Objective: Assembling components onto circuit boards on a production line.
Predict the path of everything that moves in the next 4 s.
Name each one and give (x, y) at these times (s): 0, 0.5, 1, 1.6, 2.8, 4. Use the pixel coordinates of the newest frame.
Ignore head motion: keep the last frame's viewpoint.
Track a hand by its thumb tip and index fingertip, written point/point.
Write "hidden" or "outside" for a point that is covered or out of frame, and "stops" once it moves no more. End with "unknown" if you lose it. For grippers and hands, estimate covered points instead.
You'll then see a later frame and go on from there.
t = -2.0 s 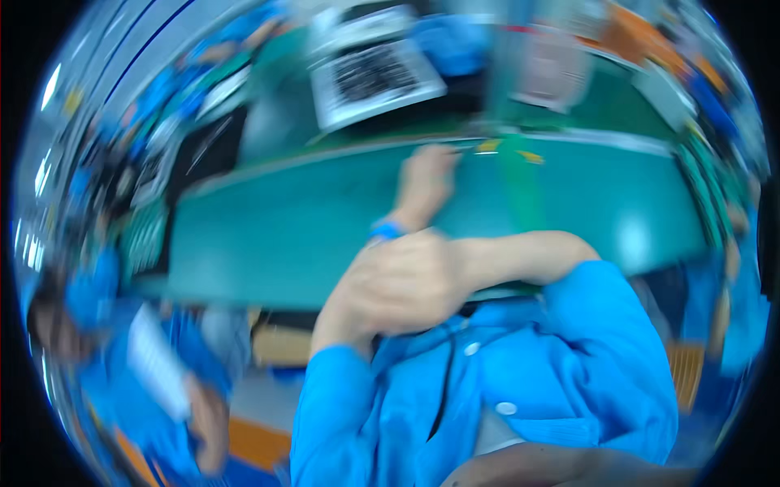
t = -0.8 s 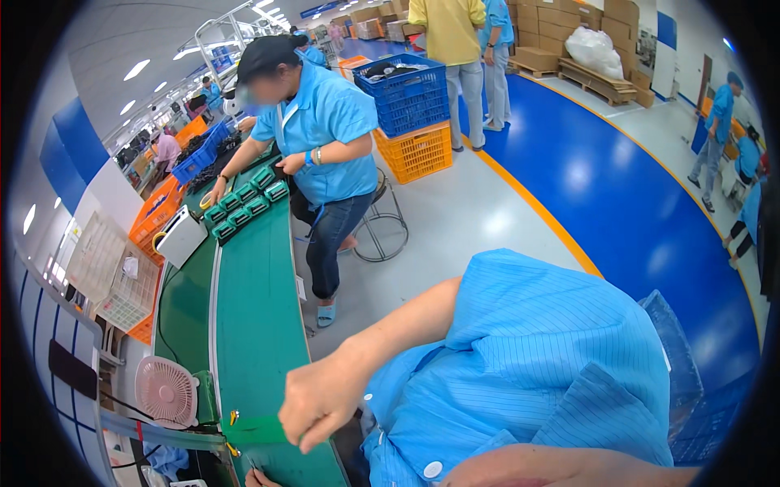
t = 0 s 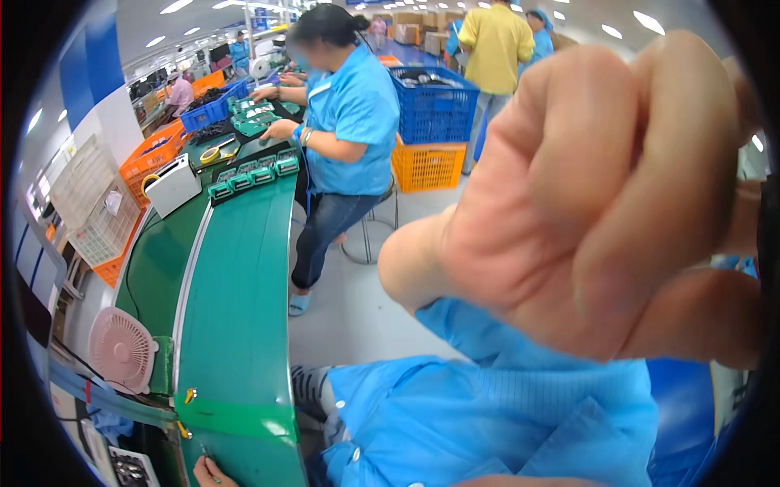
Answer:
black metal tweezers: hidden (206, 454) (205, 455) (217, 455) (207, 474) (200, 459)
right hand: (707, 245)/(701, 55) (595, 58)/outside (177, 371)/(151, 355) (229, 458)/(211, 449) (210, 471)/(207, 470) (206, 459)/(189, 459)

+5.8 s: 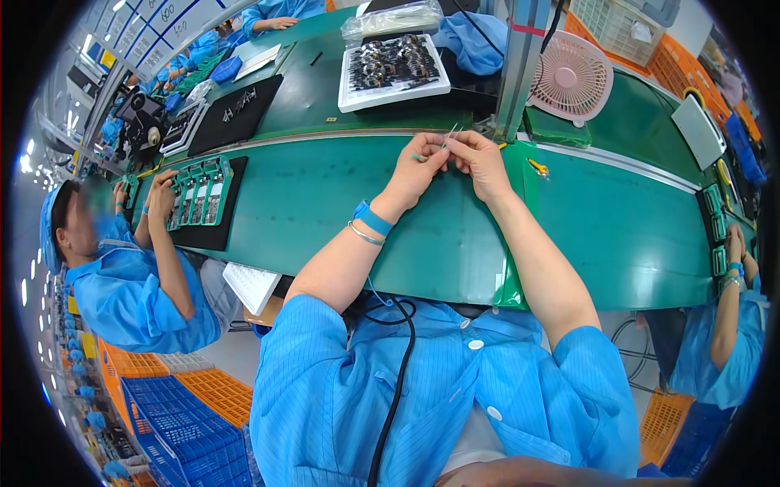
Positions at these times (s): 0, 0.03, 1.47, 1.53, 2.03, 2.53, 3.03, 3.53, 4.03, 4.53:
black metal tweezers: (448, 138) (449, 138) (456, 121) (456, 122) (464, 120) (456, 122) (451, 120) (479, 111) (486, 115) (490, 113)
small green plastic pick: (419, 158) (420, 158) (440, 176) (441, 176) (455, 165) (459, 159) (454, 151) (473, 141) stops
left hand: (447, 149)/(448, 144) (448, 150)/(448, 144) (459, 172)/(461, 155) (460, 173)/(461, 156) (455, 168)/(462, 154) (460, 166)/(460, 163) (456, 162)/(461, 145) (462, 152)/(472, 143) (461, 151)/(467, 141) (468, 152)/(467, 139)
right hand: (453, 134)/(447, 135) (453, 135)/(447, 136) (460, 142)/(462, 140) (461, 142)/(462, 139) (468, 136)/(466, 134) (464, 137)/(463, 136) (459, 138)/(460, 133) (473, 131)/(473, 128) (474, 126)/(475, 129) (476, 119)/(473, 125)

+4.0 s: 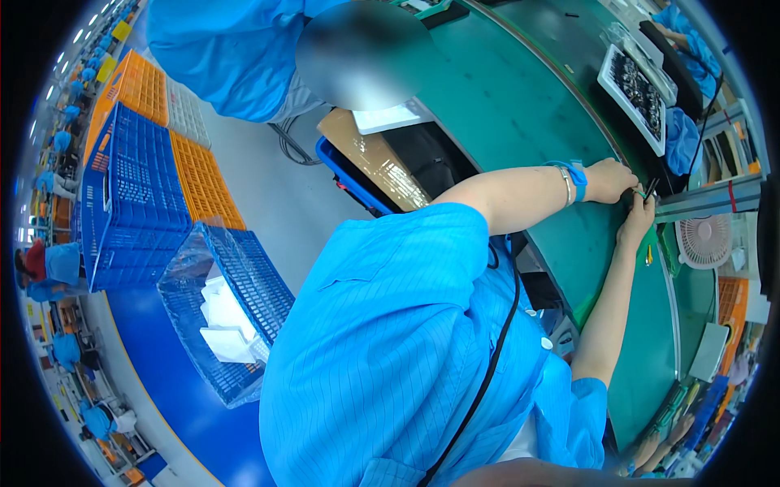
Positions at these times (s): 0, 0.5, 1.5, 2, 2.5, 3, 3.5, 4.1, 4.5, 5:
black metal tweezers: (651, 190) (654, 192) hidden hidden (696, 165) (410, 129) (380, 171) (397, 164) (398, 166) (396, 174)
small green plastic pick: (639, 191) (638, 192) (635, 194) (636, 152) (538, 42) (260, 182) (261, 209) (280, 177) hidden hidden
blue cloth cap: (681, 141) (681, 141) (686, 137) (703, 112) (616, 59) (320, 164) (294, 171) (332, 164) (387, 181) hidden
brown cardboard sheet: (372, 158) (372, 158) (372, 158) (372, 158) (372, 158) (372, 158) (356, 144) (364, 126) stops
blue plastic bin: (350, 178) (350, 178) (350, 178) (350, 178) (350, 178) (350, 178) (350, 178) (350, 178) (350, 178) (372, 176)
left hand: (621, 191)/(629, 190) (623, 196)/(629, 188) (631, 194)/(632, 192) (642, 158)/(644, 156) (545, 49)/(555, 34) (287, 172)/(296, 154) (275, 191)/(270, 181) (306, 168)/(303, 155) (378, 163)/(369, 144) (408, 144)/(409, 134)
right hand: (638, 187)/(635, 188) (644, 184)/(637, 184) (678, 130)/(670, 135) (697, 94)/(697, 89) (666, 104)/(645, 82) (376, 149)/(361, 156) (391, 191)/(383, 158) (402, 170)/(401, 148) stops

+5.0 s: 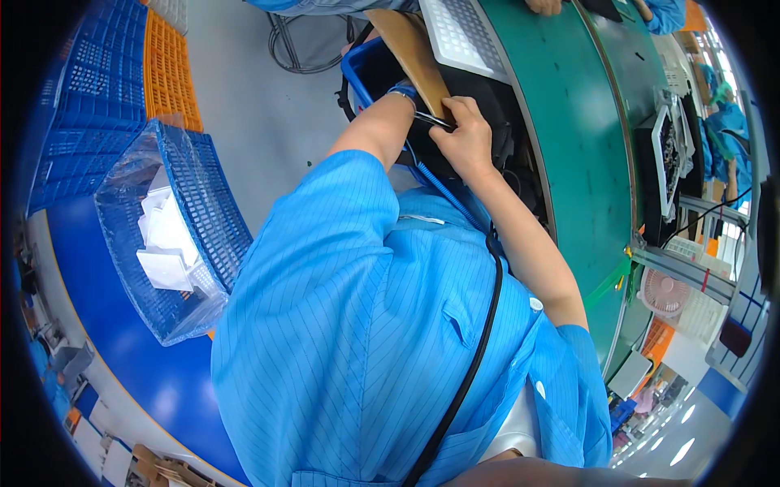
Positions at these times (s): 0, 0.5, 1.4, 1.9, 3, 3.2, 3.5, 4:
black metal tweezers: (433, 121) (428, 120) (451, 215) (526, 249) (622, 256) (613, 241) (610, 229) (624, 242)
small green plastic pick: hidden hidden (359, 74) (336, 97) (385, 125) (517, 71) (538, 58) (544, 87)
brown cardboard sheet: (412, 58) (419, 64) (406, 102) (379, 109) outside stops
blue plastic bin: (392, 110) (393, 109) (386, 127) hidden hidden hidden hidden hidden
black mat with four green-cased circuit boards: (574, 162) (574, 162) (574, 162) (574, 162) (574, 162) (574, 162) (574, 155) (577, 178)
left hand: (431, 86)/(435, 77) (410, 79)/(413, 75) (381, 80)/(375, 85) (359, 94)/(353, 99) (382, 132)/(379, 127) (520, 95)/(520, 88) (532, 83)/(535, 68) (537, 120)/(551, 99)
right hand: (439, 125)/(446, 100) (437, 128)/(444, 101) (437, 229)/(428, 210) (515, 252)/(509, 235) (616, 246)/(609, 238) (608, 234)/(602, 225) (604, 219)/(599, 211) (614, 221)/(611, 223)

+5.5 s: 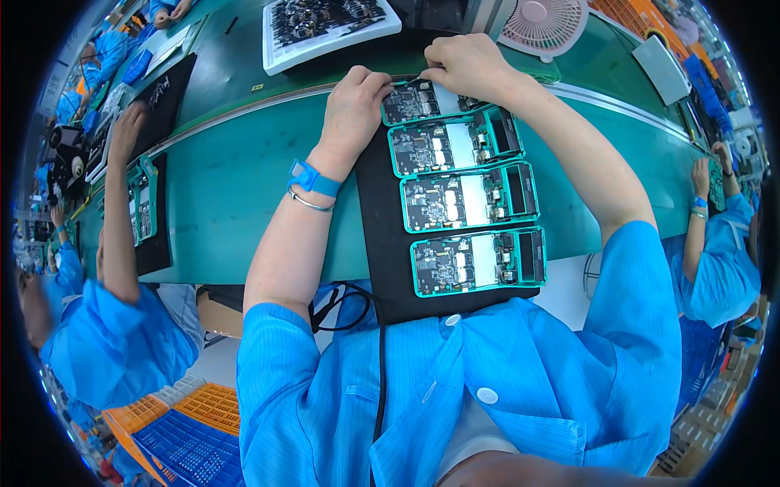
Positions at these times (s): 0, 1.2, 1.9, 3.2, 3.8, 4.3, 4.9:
black metal tweezers: (417, 78) (414, 80) (424, 83) (425, 119) (426, 119) (442, 162) (441, 169)
small green plastic pick: hidden hidden hidden (408, 128) (412, 133) (420, 166) (425, 174)
left hand: (388, 89)/(387, 84) (388, 91)/(387, 87) (385, 103)/(383, 97) (393, 133)/(397, 132) (394, 133)/(399, 134) (403, 170)/(403, 165) (404, 180)/(410, 178)
right hand: (427, 74)/(439, 64) (427, 75)/(437, 65) (433, 86)/(445, 74) (439, 117)/(451, 105) (439, 119)/(453, 108) (455, 159)/(470, 146) (455, 168)/(471, 156)

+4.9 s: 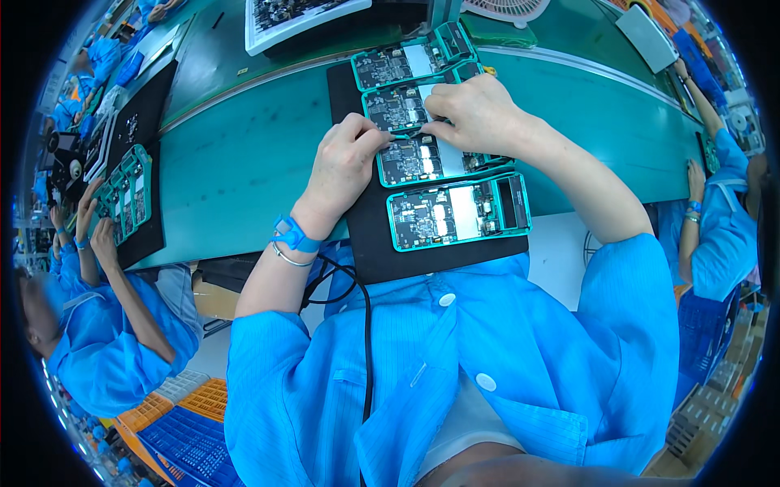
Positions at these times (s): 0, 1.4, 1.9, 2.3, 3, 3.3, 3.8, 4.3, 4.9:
black metal tweezers: (416, 130) (418, 133) (430, 186) (429, 190) (427, 188) (426, 190) (482, 153) (509, 217) hidden
small green plastic pick: (400, 136) (403, 146) (411, 188) (412, 194) (412, 194) (412, 196) (374, 172) (316, 159) (338, 147)
black mat with four green-cased circuit boards: (433, 153) (433, 153) (433, 153) (433, 153) (433, 153) (433, 153) (433, 153) (421, 144) (439, 138)
left hand: (379, 144)/(385, 141) (380, 150)/(388, 148) (387, 197)/(395, 190) (384, 206)/(398, 198) (385, 208)/(398, 198) (385, 209)/(399, 201) (359, 183)/(365, 169) (332, 166)/(333, 137) (330, 168)/(339, 139)
right hand: (429, 128)/(445, 116) (432, 130)/(442, 118) (448, 182)/(460, 169) (446, 188)/(455, 172) (442, 188)/(454, 174) (442, 189)/(454, 175) (483, 166)/(501, 153) (501, 215)/(502, 213) (489, 240)/(494, 233)

